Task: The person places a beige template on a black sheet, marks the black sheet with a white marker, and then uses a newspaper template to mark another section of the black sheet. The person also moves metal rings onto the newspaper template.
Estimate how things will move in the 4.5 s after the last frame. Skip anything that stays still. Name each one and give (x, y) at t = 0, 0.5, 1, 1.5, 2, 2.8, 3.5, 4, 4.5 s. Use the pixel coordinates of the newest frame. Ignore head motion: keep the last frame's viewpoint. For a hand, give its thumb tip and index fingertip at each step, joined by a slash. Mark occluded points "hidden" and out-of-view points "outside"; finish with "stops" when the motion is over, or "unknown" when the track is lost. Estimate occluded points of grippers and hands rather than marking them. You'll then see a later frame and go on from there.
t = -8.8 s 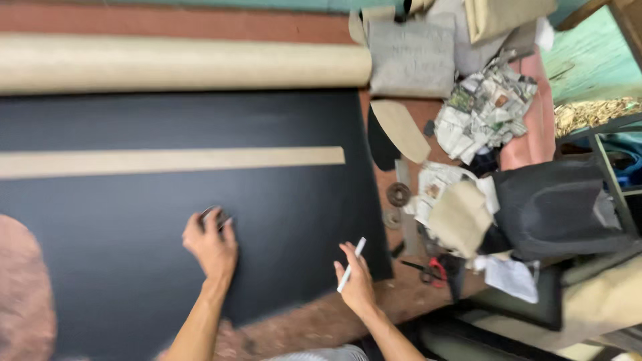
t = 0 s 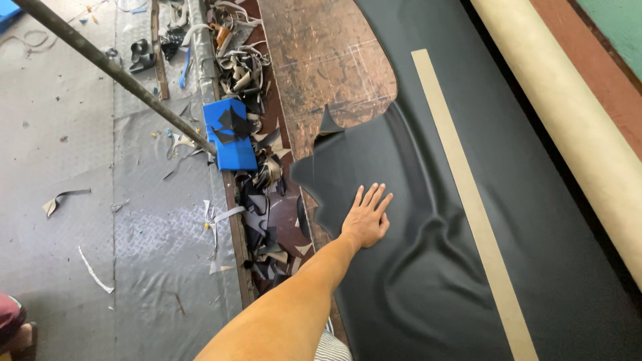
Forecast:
long beige template strip: (471, 201) (471, 201) (471, 201) (471, 201) (471, 201) (471, 201) (471, 201) (471, 201) (449, 201)
black leather sheet: (441, 211) (441, 211) (443, 231) (421, 218) (427, 235) (433, 316) (453, 213) stops
beige-backed leather roll: (572, 125) (572, 125) (572, 125) (572, 125) (572, 125) (572, 125) outside outside outside
left hand: (385, 219)/(389, 196) (385, 220)/(389, 197) (387, 216)/(392, 192) (380, 222)/(390, 200) (383, 234)/(400, 216) (405, 256)/(416, 231) outside outside (558, 302)/(590, 285)

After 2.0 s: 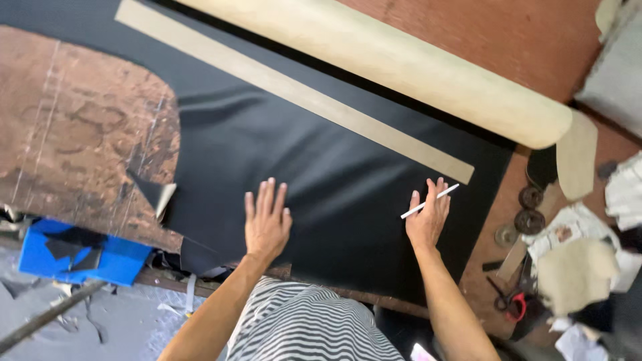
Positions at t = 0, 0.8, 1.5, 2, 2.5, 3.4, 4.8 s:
white marker: (430, 201) (582, 287) (618, 283) (563, 179) (593, 78) (546, 277) (568, 262)
long beige template strip: (296, 92) (296, 92) (296, 92) (296, 92) (289, 102) (394, 112) (582, 210)
black leather sheet: (311, 170) (317, 182) (305, 99) stops
beige-backed leather roll: (371, 55) (371, 55) (342, 59) (443, 61) outside stops
pale round metal weight: (506, 236) (506, 236) (515, 265) (493, 198) (509, 39) stops
left hand: (286, 210)/(280, 183) (317, 195)/(302, 172) (491, 132)/(503, 96) (502, 54)/(509, 23) (420, 115)/(424, 84) (448, 171)/(434, 151) (461, 261)/(474, 245)
right hand: (415, 194)/(430, 179) (522, 263)/(544, 252) (546, 270)/(562, 265) (508, 191)/(518, 184) (527, 95)/(541, 85) (482, 272)/(488, 266) (515, 262)/(524, 237)

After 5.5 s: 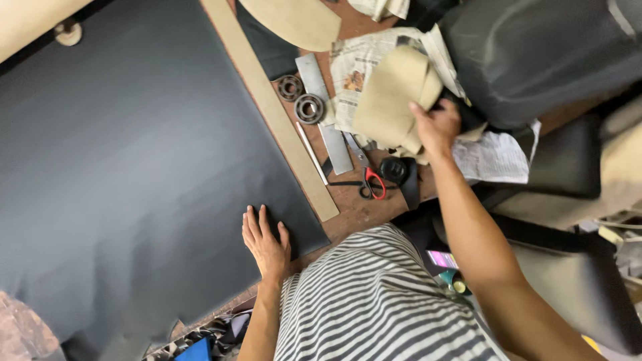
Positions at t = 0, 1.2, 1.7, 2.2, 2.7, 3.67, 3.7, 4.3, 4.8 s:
bunch of beige and black leather pieces: (399, 98) (380, 134) (406, 102) (359, 63) (313, 25) stops
stack of newspaper templates: (359, 65) (359, 65) (359, 65) (359, 65) (359, 65) (385, 80) (378, 80) (404, 89) (407, 89)
right hand: (412, 106)/(433, 99) (380, 144)/(384, 133) (436, 96)/(438, 83) unknown

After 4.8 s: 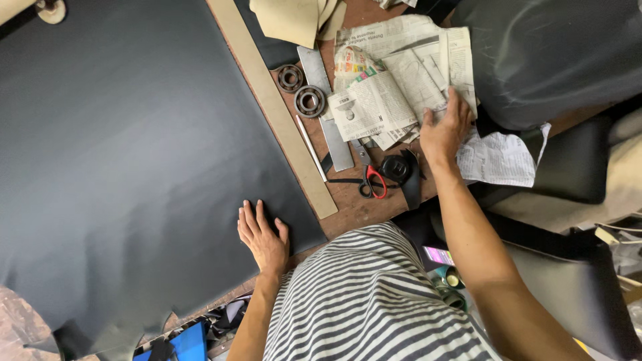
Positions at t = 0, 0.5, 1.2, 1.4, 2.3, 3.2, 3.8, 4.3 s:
stack of newspaper templates: (401, 80) (397, 76) (383, 82) (392, 79) (364, 87) (382, 88) (383, 82) (410, 73)
right hand: (427, 114)/(451, 88) (445, 85)/(458, 70) (392, 119)/(392, 121) (439, 96)/(443, 90) (351, 159)/(355, 154) (464, 96)/(470, 80) (457, 94)/(457, 84) (557, 47)/(561, 35)

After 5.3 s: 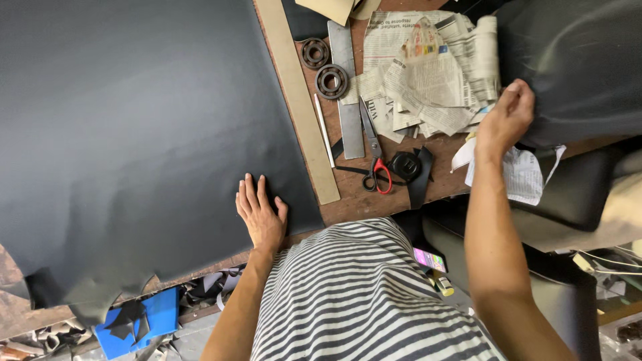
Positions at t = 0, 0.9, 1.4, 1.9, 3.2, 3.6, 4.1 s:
stack of newspaper templates: (431, 75) (444, 64) (448, 59) (431, 61) (462, 70) stops
long newspaper template: hidden hidden hidden hidden (346, 109) (280, 183) (213, 265)
left hand: (277, 198)/(261, 177) (281, 196)/(263, 175) (280, 197)/(261, 177) (278, 198)/(260, 179) (309, 197)/(263, 155) (237, 208)/(252, 199) (132, 315)/(135, 292)
right hand: (512, 86)/(516, 79) (502, 58)/(491, 58) (521, 48)/(506, 49) (451, 74)/(474, 52) (310, 198)/(303, 175) (311, 226)/(284, 174) (292, 196)/(279, 191)

